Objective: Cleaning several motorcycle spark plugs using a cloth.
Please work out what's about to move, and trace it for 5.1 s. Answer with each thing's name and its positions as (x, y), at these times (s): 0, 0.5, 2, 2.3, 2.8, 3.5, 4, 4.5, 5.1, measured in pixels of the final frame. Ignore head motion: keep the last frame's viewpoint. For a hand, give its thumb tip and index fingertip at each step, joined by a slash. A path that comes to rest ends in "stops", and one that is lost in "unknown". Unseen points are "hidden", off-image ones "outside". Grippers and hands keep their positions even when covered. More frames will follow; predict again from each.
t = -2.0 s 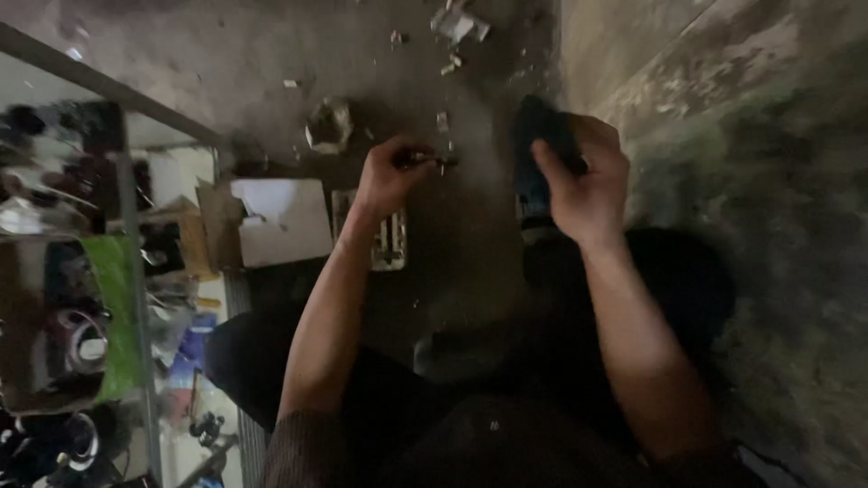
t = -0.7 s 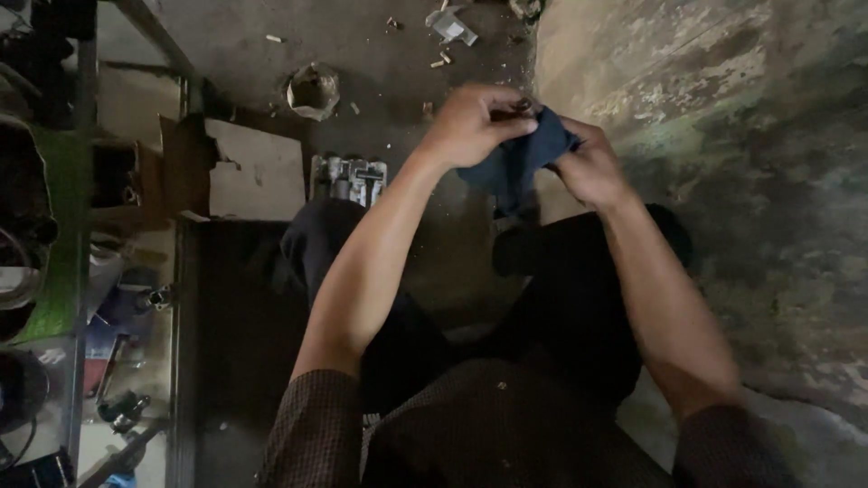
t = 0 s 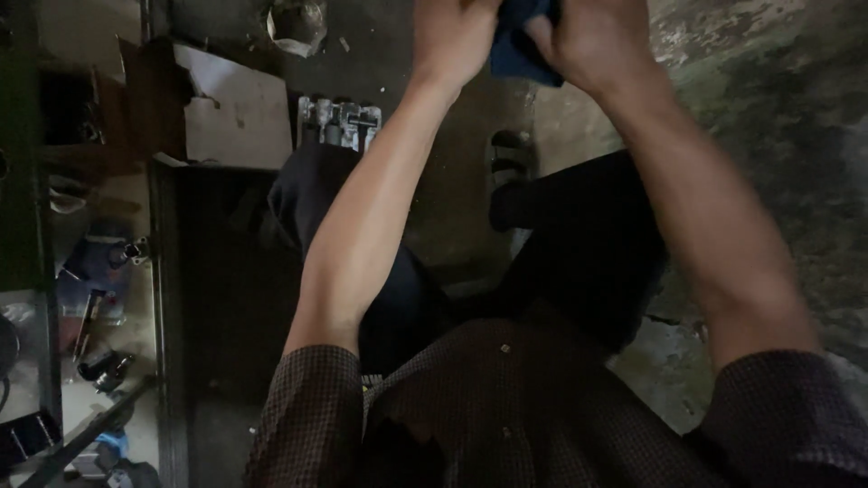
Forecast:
dark blue cloth: (522, 47) (482, 83) (491, 102) (509, 73) (511, 67) (535, 60) (518, 48) (540, 29) (545, 27)
spark plug: hidden hidden (483, 65) (499, 36) (498, 59) (530, 45) (481, 24) (473, 13) (479, 2)
right hand: (536, 28)/outside outside/(552, 11) (517, 28)/(513, 15) (535, 21)/(524, 25) (521, 42)/(515, 70) (551, 27)/(533, 56) (564, 20)/(534, 23) (551, 9)/outside (542, 32)/(547, 2)

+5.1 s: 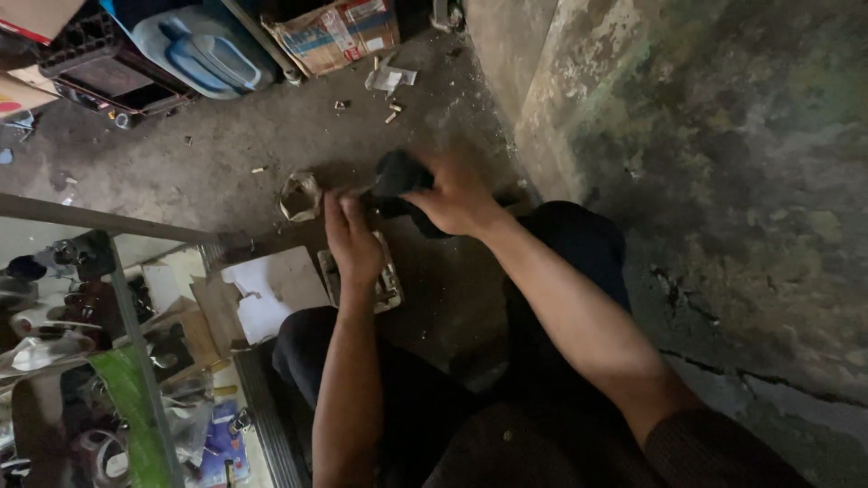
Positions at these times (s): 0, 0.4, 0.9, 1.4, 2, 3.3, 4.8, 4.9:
dark blue cloth: (403, 187) (401, 191) (399, 192) (397, 195) (405, 197) (415, 186) (392, 230) (393, 243)
spark plug: (359, 192) (367, 184) (370, 192) (372, 193) (384, 201) hidden hidden (354, 249)
left hand: (349, 197)/(361, 194) (350, 201)/(355, 191) (364, 202)/(376, 199) (355, 203)/(378, 209) (376, 206)/(396, 206) (488, 339)/(480, 332) (401, 290)/(396, 282) (369, 257)/(365, 251)
right hand: (401, 193)/(395, 171) (403, 190)/(393, 176) (401, 185)/(392, 183) (395, 200)/(389, 186) (403, 193)/(399, 184) (415, 178)/(408, 179) (393, 224)/(388, 216) (391, 241)/(389, 232)

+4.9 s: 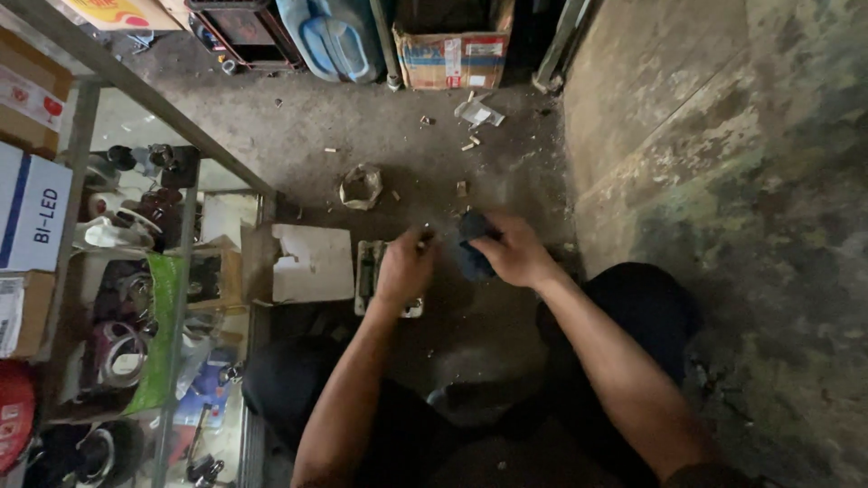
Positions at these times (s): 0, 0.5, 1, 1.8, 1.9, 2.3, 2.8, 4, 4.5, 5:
dark blue cloth: (473, 244) (469, 234) (470, 239) (473, 254) (472, 256) (479, 253) (488, 228) (480, 276) (477, 271) (478, 250)
spark plug: (425, 236) (435, 226) (448, 220) (441, 209) (441, 210) (442, 202) (451, 210) (452, 238) (454, 232) (455, 226)
left hand: (437, 248)/(433, 241) (437, 227)/(433, 217) (450, 226)/(446, 212) (439, 205)/(442, 203) (442, 212)/(446, 210) (446, 204)/(458, 207) (447, 213)/(442, 207) (467, 247)/(455, 237) (461, 238)/(448, 242) (458, 233)/(455, 226)
right hand: (473, 241)/(472, 233) (482, 219)/(468, 211) (475, 238)/(457, 223) (479, 242)/(475, 216) (483, 234)/(478, 218) (486, 232)/(481, 213) (503, 219)/(504, 211) (489, 262)/(479, 265) (481, 267)/(483, 260) (487, 241)/(483, 238)

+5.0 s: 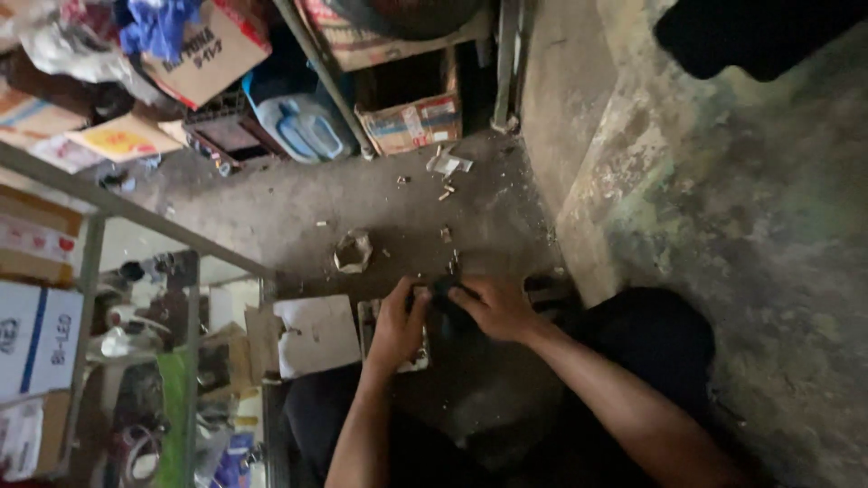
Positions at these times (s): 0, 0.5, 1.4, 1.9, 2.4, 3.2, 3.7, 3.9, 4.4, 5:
dark blue cloth: (446, 305) (462, 291) (458, 312) (464, 300) (466, 289) (466, 314) (462, 326) (458, 328) stops
spark plug: (422, 287) (425, 284) (434, 291) (436, 298) (438, 294) (456, 312) (432, 298) (433, 294) (434, 295) (422, 287)
left hand: (425, 293)/(423, 287) (428, 289)/(424, 279) (444, 297)/(435, 290) (449, 301)/(440, 292) (441, 293)/(431, 287) (438, 294)/(444, 294) (426, 289)/(425, 286) (431, 286)/(426, 282) (433, 289)/(432, 289) (425, 286)/(429, 286)
right hand: (451, 295)/(451, 292) (453, 291)/(452, 267) (454, 287)/(462, 269) (462, 283)/(462, 268) (465, 273)/(470, 260) (455, 288)/(445, 281) (447, 311)/(438, 299) (446, 307)/(441, 303) stops

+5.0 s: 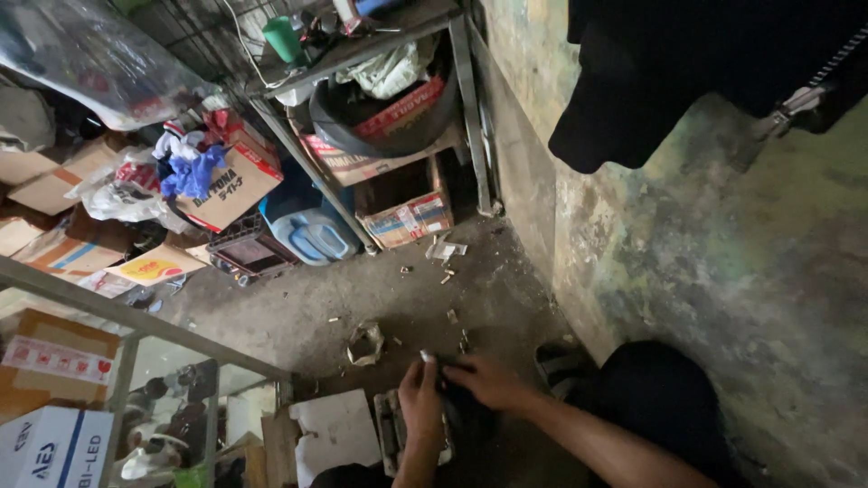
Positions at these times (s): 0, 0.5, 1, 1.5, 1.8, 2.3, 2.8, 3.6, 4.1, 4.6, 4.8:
dark blue cloth: (462, 400) (465, 364) (470, 359) (476, 354) (477, 348) (461, 372) (467, 357) (469, 376) (468, 364) (474, 361) (473, 347)
spark plug: (426, 358) (436, 366) (442, 354) (449, 350) (450, 352) (428, 355) (449, 358) (442, 366) (445, 365) (445, 363) (446, 355)
left hand: (428, 356)/(432, 356) (446, 360)/(433, 359) (445, 360)/(439, 353) (444, 359)/(441, 352) (446, 360)/(441, 353) (434, 357)/(426, 345) (450, 365)/(445, 351) stops
right hand: (449, 370)/(450, 372) (453, 355)/(455, 355) (460, 342)/(461, 345) (467, 332)/(474, 341) (472, 323)/(473, 337) (452, 365)/(454, 347) (457, 358)/(457, 350) (462, 359)/(459, 359) (468, 351)/(468, 339) (466, 328)/(471, 319) (466, 334)/(470, 325)

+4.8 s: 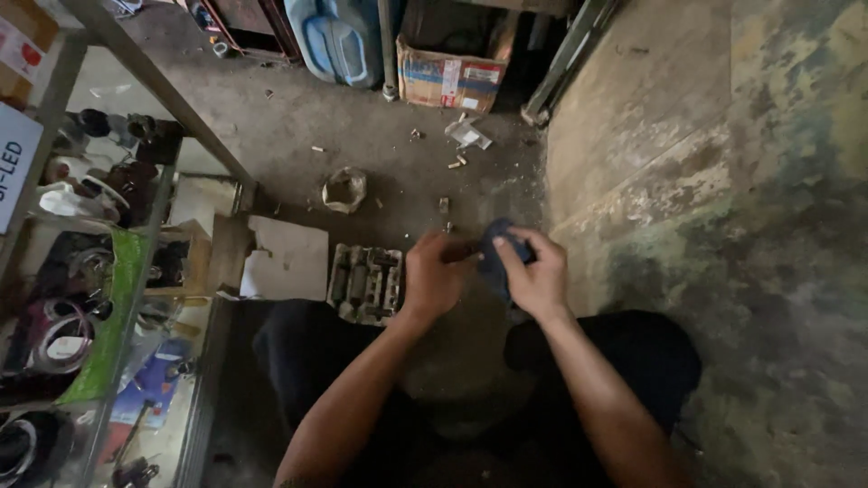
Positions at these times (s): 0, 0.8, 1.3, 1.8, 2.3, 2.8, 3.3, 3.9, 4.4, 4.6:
dark blue cloth: (499, 258) (506, 269) (480, 289) (476, 254) (506, 249) (473, 295) (467, 294) (473, 266) (464, 292) (453, 305)
spark plug: (468, 251) (460, 259) (462, 261) (444, 248) (481, 249) (477, 273) (471, 256) (452, 252) (468, 260) (452, 266)
left hand: (473, 261)/(468, 246) (474, 266)/(466, 256) (462, 274)/(461, 259) (447, 248)/(448, 253) (469, 260)/(473, 262) (463, 254)/(459, 249) (464, 255)/(455, 248) (454, 249)/(441, 242) (461, 262)/(451, 251) (459, 265)/(448, 256)
right hand: (502, 241)/(506, 234) (515, 233)/(524, 221) (482, 256)/(481, 242) (489, 254)/(496, 239) (519, 233)/(521, 226) (496, 265)/(477, 258) (476, 271)/(465, 260) (488, 265)/(491, 248) (471, 274)/(469, 256) (469, 292)/(455, 282)

